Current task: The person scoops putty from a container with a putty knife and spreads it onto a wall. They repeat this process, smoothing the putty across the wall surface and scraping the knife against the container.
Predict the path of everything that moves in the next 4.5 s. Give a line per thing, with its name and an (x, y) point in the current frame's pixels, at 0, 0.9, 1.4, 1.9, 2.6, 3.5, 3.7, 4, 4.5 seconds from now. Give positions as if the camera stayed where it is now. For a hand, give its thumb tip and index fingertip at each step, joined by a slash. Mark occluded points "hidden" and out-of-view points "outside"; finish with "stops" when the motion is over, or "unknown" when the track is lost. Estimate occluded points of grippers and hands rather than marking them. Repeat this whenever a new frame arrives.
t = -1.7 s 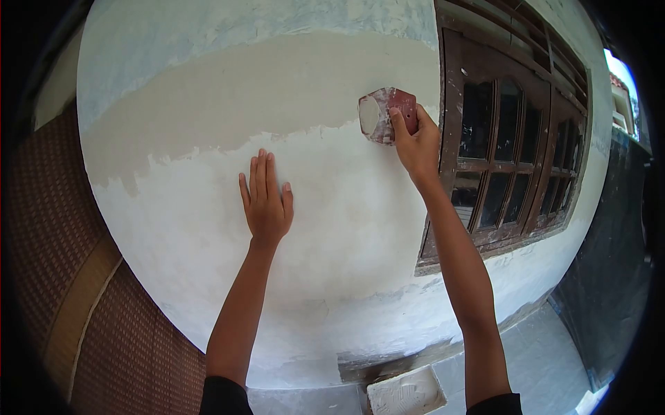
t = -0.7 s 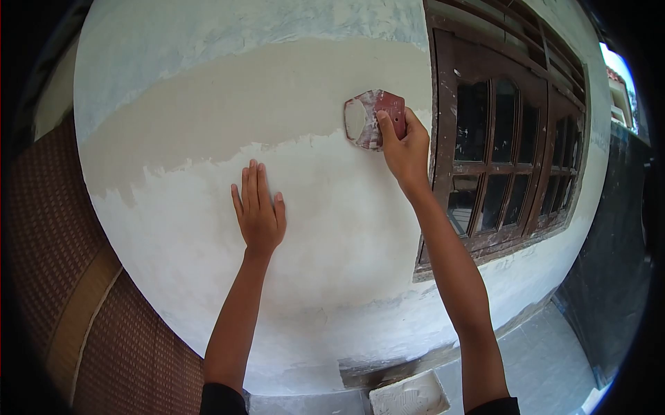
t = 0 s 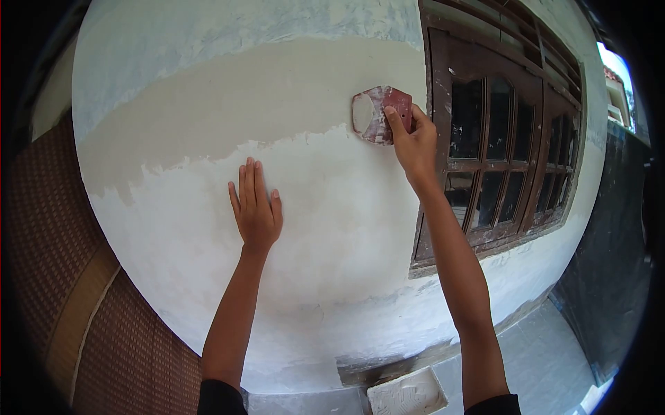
red putty knife: (380, 114) (407, 116) (373, 112) (403, 117) (392, 117) (436, 122) (403, 111) (404, 112) (400, 116)
right hand: (392, 109)/(396, 110) (414, 110)/(417, 114) (385, 106)/(387, 108) (416, 110)/(412, 111) (402, 111)/(401, 114) (438, 114)/(439, 116) (412, 105)/(413, 108) (410, 108)/(416, 110) (408, 110)/(414, 112)

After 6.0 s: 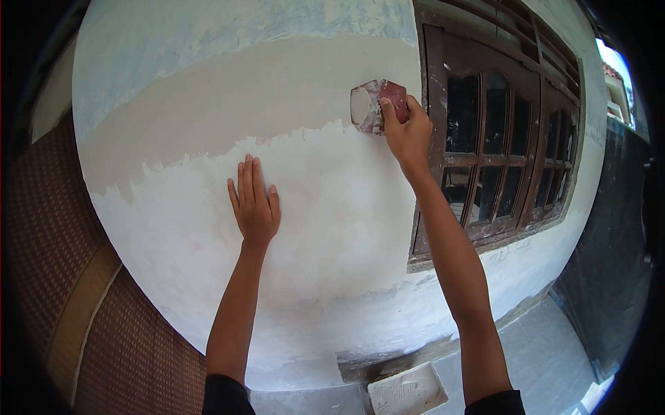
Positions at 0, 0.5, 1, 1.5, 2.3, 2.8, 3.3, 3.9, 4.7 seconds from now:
red putty knife: (378, 106) (389, 106) (407, 110) (443, 186) (445, 354) (432, 384) (424, 394) (417, 405) (425, 401)
left hand: (267, 188)/(255, 160) (267, 187)/(255, 160) (269, 189)/(256, 162) (308, 246)/(294, 224) (377, 374)/(373, 366) (389, 402)/(383, 397) (386, 414)/(373, 409) unknown
right hand: (391, 102)/(397, 104) (397, 101)/(402, 104) (412, 108)/(417, 110) (453, 182)/(447, 178) (451, 350)/(448, 348) (437, 381)/(434, 379) (428, 393)/(423, 391) (421, 401)/(416, 400) (426, 397)/(422, 397)

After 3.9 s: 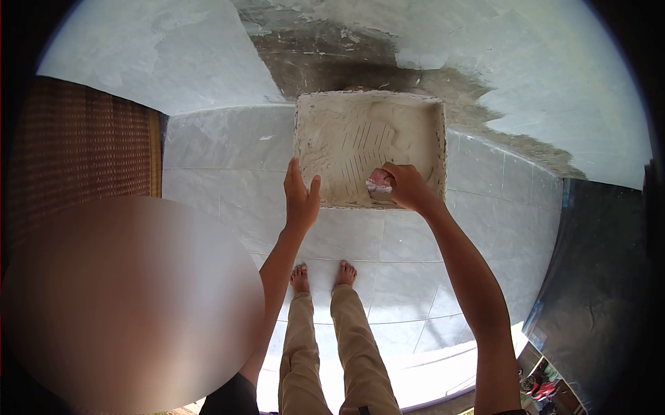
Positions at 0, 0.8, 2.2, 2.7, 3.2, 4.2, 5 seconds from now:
red putty knife: (381, 184) (401, 184) hidden hidden hidden hidden hidden
right hand: (392, 181)/(384, 173) (405, 176)/(398, 173) unknown

